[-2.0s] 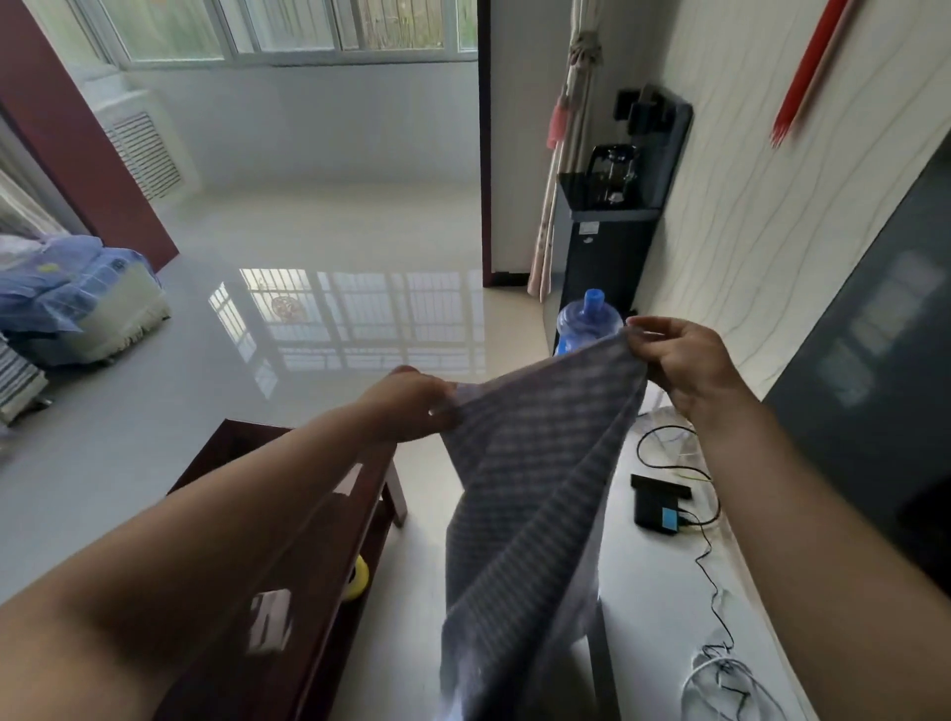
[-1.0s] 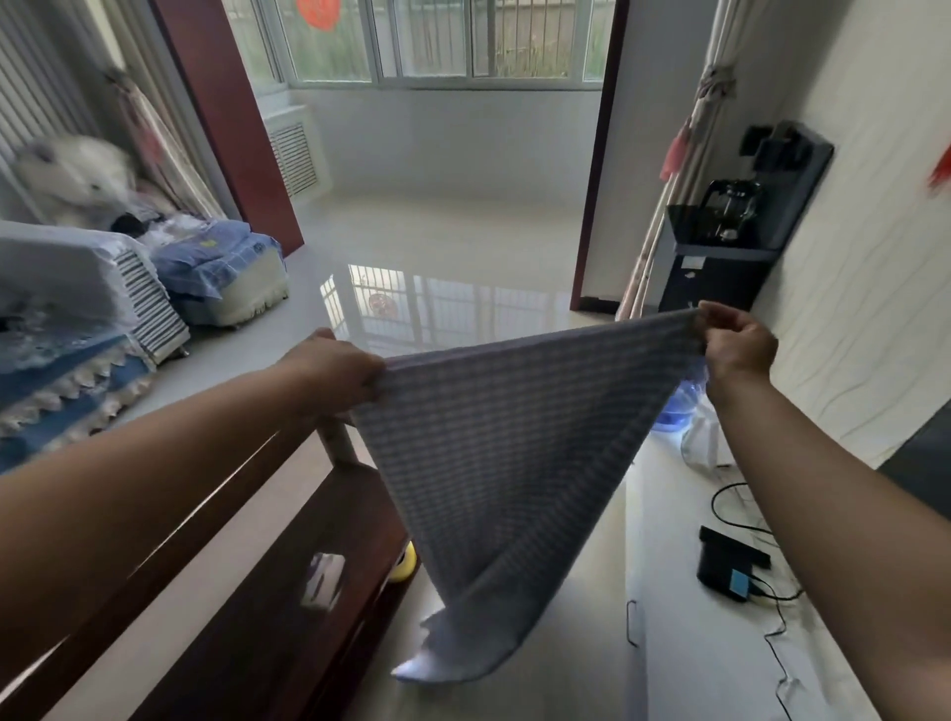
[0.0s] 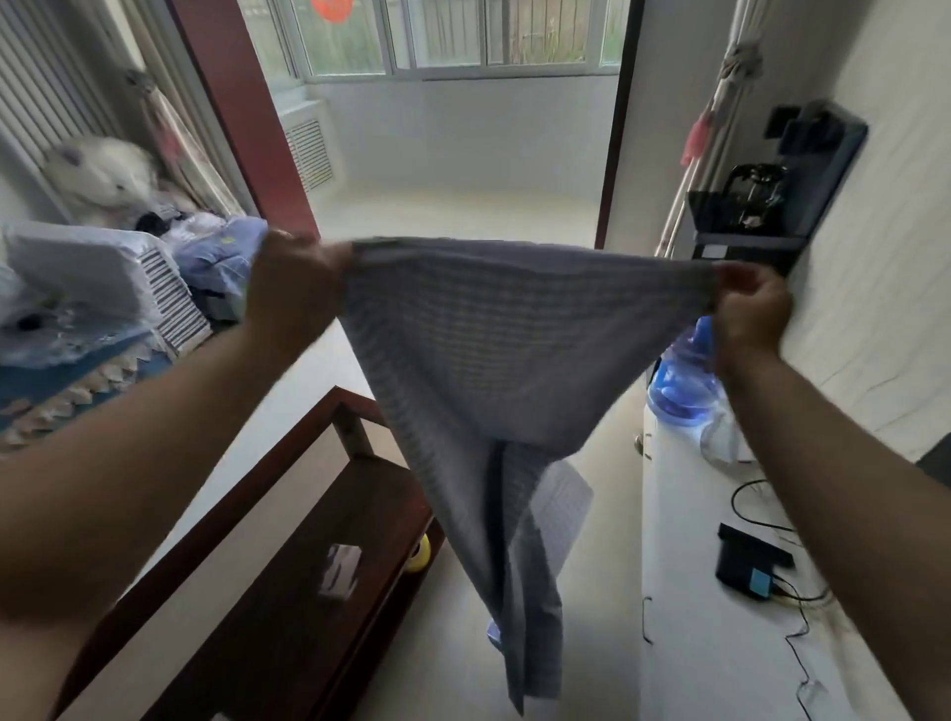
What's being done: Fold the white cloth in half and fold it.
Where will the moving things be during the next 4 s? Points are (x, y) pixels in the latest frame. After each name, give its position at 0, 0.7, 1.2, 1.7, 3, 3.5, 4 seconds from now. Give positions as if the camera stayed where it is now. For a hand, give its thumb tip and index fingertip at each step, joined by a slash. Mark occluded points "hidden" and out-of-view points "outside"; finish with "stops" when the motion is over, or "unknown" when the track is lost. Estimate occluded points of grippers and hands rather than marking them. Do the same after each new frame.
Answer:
grey-white checked cloth: (505, 394) (514, 412) (536, 434) (531, 449) (494, 512) (520, 469) (560, 397)
left hand: (327, 261)/(328, 272) (343, 283)/(344, 262) (399, 287)/(388, 289) (384, 284)/(380, 301) (602, 251)/(582, 283) (555, 230)/(554, 230) (532, 437)/(531, 430)
right hand: (710, 293)/(708, 269) (700, 284)/(698, 267) (740, 283)/(729, 275) (615, 337)/(636, 346) unknown

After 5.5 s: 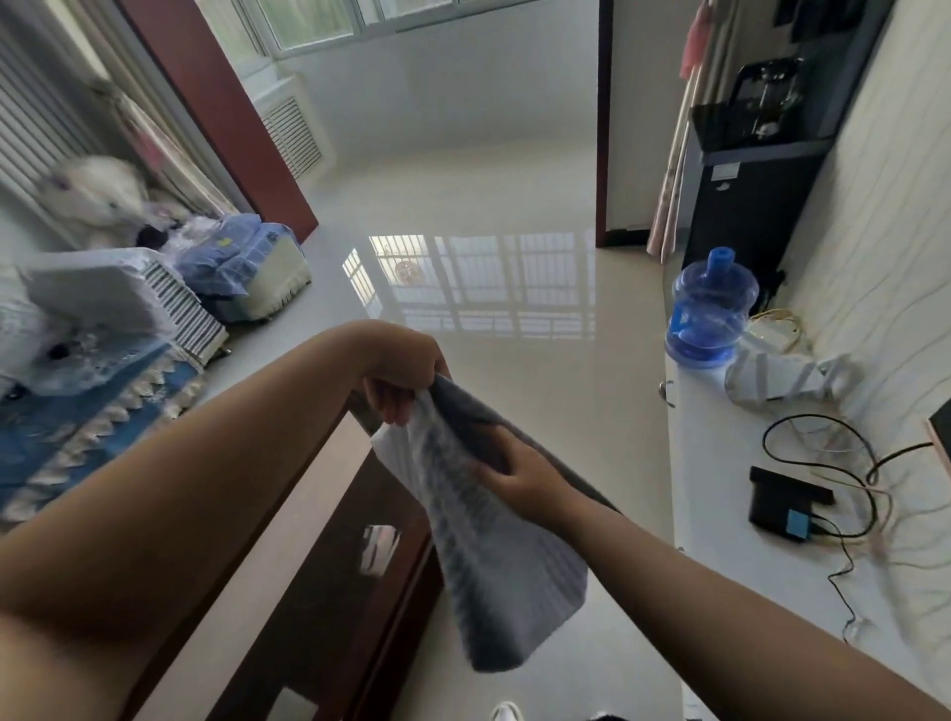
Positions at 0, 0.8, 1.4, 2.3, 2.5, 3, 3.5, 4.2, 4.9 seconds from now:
grey-white checked cloth: (498, 543) (483, 572) (517, 520) (426, 525) (407, 540) (391, 536) (436, 521) (486, 590) (435, 585)
left hand: (419, 389)/(438, 399) (392, 404)/(412, 426) (412, 380)/(425, 379) (330, 355)/(344, 367) (313, 356)/(326, 377) (210, 376)/(252, 406) (266, 445)/(256, 409) (472, 506)/(451, 516) (355, 583)/(355, 592)
right hand: (465, 455)/(461, 429) (442, 507)/(435, 471) (527, 506)/(536, 506) (480, 534)/(467, 533) (440, 537)/(432, 512) (463, 505)/(472, 505) (442, 436)/(429, 423) (563, 493)/(570, 485) (534, 478)/(533, 504)

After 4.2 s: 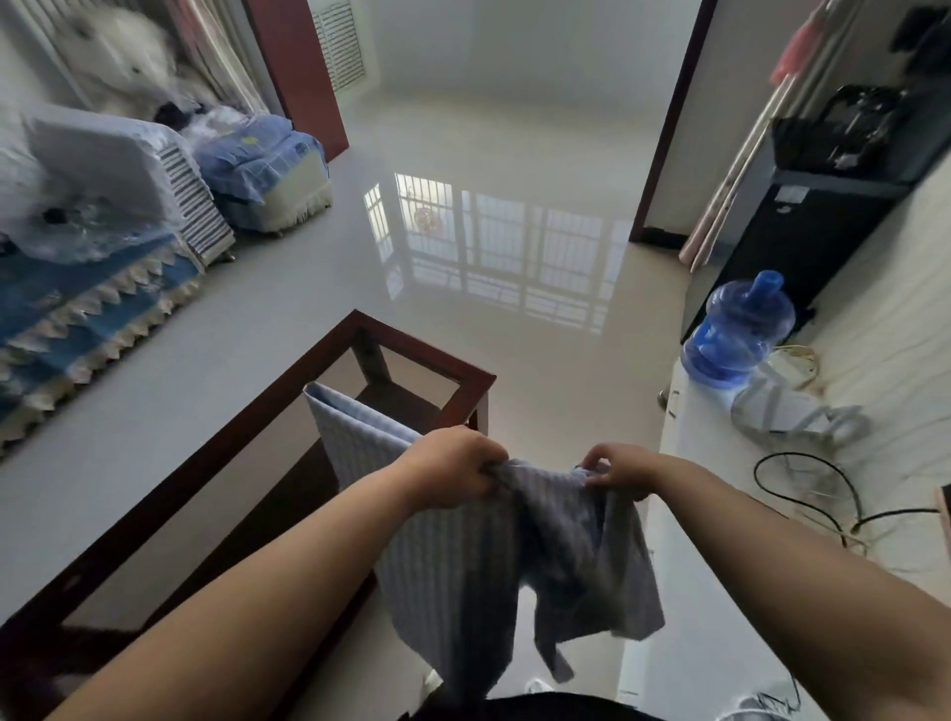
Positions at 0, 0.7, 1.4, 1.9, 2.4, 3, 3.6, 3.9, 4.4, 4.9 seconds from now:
grey-white checked cloth: (490, 557) (439, 541) (424, 557) (436, 555) (419, 551) (439, 535) (456, 534) (446, 536) (428, 564) (461, 566)
left hand: (499, 475)/(479, 480) (356, 521)/(357, 531) (351, 541)/(360, 544) (371, 521)/(382, 528) (346, 507)/(351, 514) (330, 495)/(341, 497) (338, 501)/(348, 504) (358, 502)/(366, 499) (366, 513)/(362, 519) (380, 525)/(375, 533)
right hand: (580, 479)/(586, 473) (560, 460)/(552, 485) (543, 475)/(522, 453) (487, 502)/(494, 502) (528, 518)/(525, 515) (606, 455)/(605, 455) (592, 423)/(587, 415) (609, 488)/(608, 487) (635, 490)/(624, 491) (627, 472)/(633, 473)

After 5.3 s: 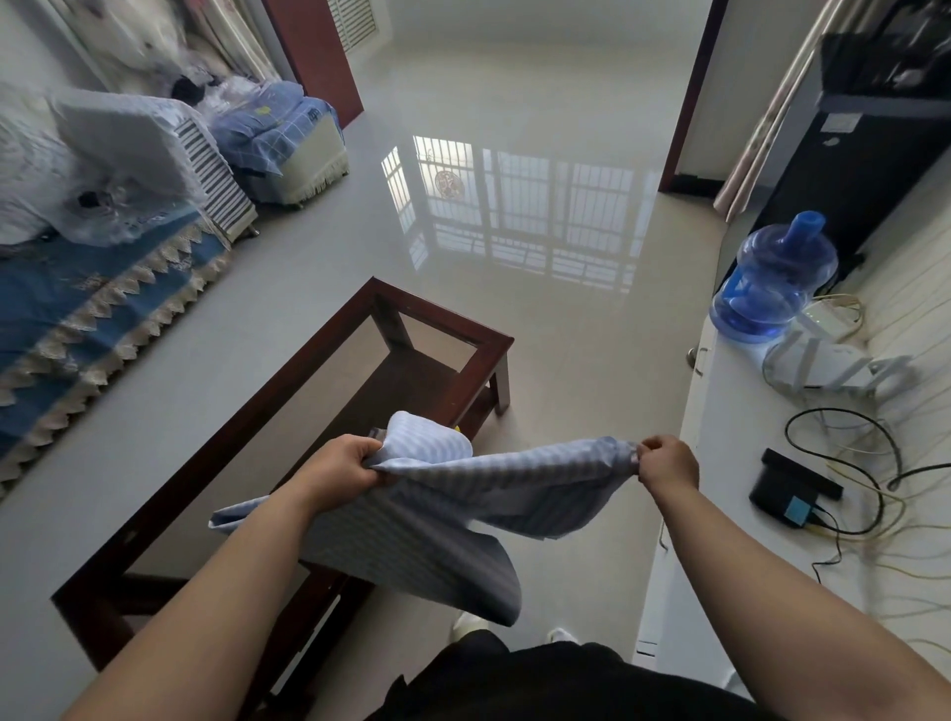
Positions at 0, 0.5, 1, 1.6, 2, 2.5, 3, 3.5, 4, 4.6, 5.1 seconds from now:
grey-white checked cloth: (438, 513) (488, 506) (459, 509) (451, 493) (457, 508) (454, 508) (429, 540) (450, 520) (449, 505) (474, 472) (458, 435)
left hand: (392, 475)/(376, 483) (381, 496)/(370, 500) (380, 491)/(360, 495) (384, 465)/(355, 462) (386, 466)/(354, 463) (370, 473)/(345, 468) (407, 490)/(383, 486) (388, 500)/(375, 495) (378, 503)/(381, 511) (365, 485)/(390, 498) (388, 376)/(409, 396)
right hand: (643, 449)/(637, 453) (636, 364)/(626, 361) (640, 415)/(635, 418) (639, 370)/(644, 386) (630, 426)/(633, 441) (622, 418)/(624, 401) (477, 461)/(479, 466) (609, 405)/(601, 417) (589, 323)/(584, 323) (529, 265)/(522, 271) (471, 297)/(467, 296)

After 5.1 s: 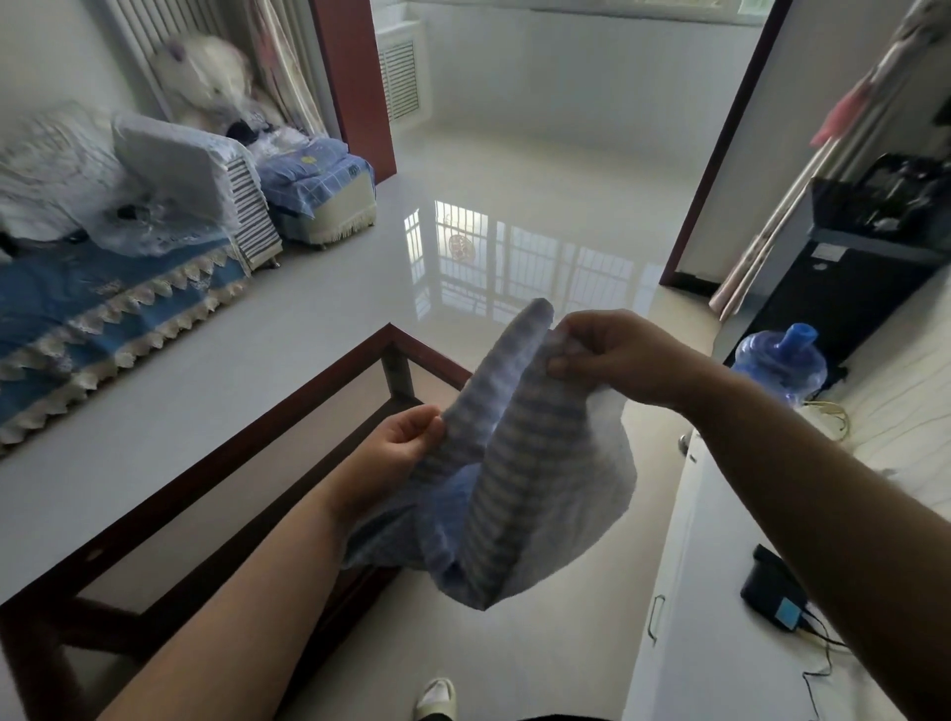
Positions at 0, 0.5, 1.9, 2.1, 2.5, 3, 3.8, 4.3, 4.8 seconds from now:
grey-white checked cloth: (513, 483) (505, 564) (516, 516) (514, 489) (548, 405) (602, 376) (548, 454) (602, 450) (496, 463)
left hand: (451, 419)/(464, 441) (473, 423)/(491, 444) (475, 444)/(453, 417) (475, 495)/(463, 470) (514, 547)/(513, 486) (459, 561)/(471, 508) (374, 419)/(358, 407) (541, 431)/(532, 440) (486, 385)/(493, 397)
right hand: (544, 360)/(538, 358) (551, 392)/(531, 396) (515, 340)/(523, 343) (498, 331)/(506, 332) (608, 230)/(610, 231) (736, 173)/(747, 179) (730, 346)/(733, 349) (726, 315)/(738, 317) (706, 389)/(714, 394)

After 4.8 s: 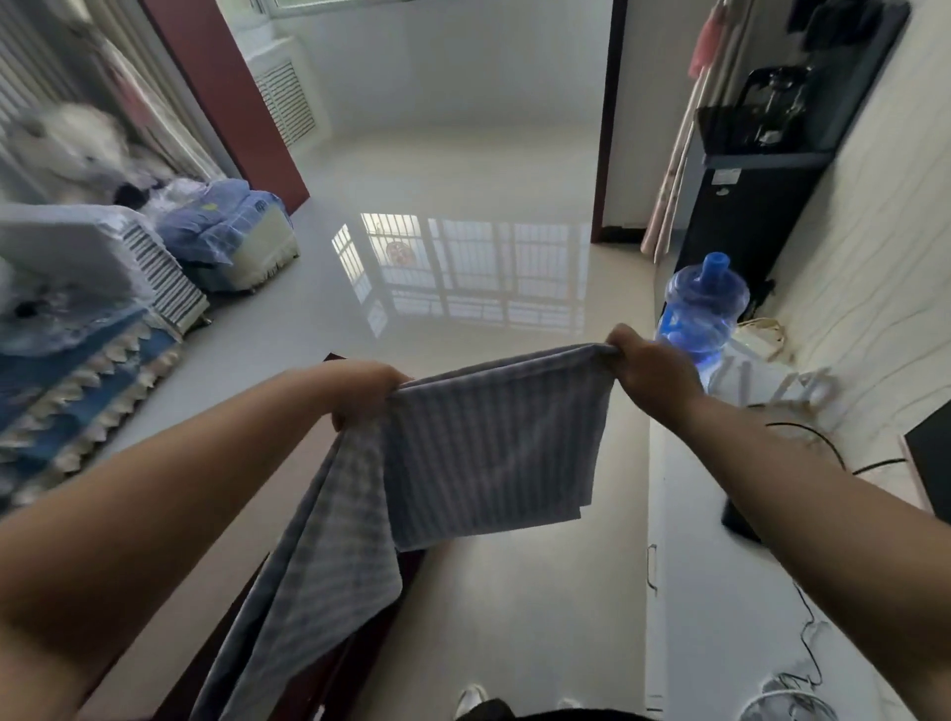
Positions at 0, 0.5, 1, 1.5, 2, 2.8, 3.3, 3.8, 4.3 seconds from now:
grey-white checked cloth: (423, 483) (439, 483) (428, 487) (416, 495) (462, 440) (371, 466) (316, 428) (354, 443) (328, 458)
left hand: (395, 407)/(407, 417) (353, 384)/(384, 385) (341, 376)/(360, 387) (332, 416)/(349, 422) (428, 400)/(427, 412) (330, 282)/(341, 293) (223, 211)/(246, 226) (129, 390)/(154, 396) (161, 377)/(184, 375)
right hand: (610, 352)/(618, 355) (543, 470)/(547, 454) (502, 485)/(478, 467) (506, 475)/(508, 474) (524, 294)/(532, 229) (541, 504)/(530, 491) (519, 358)/(493, 363) (543, 339)/(479, 387) (507, 392)/(524, 408)

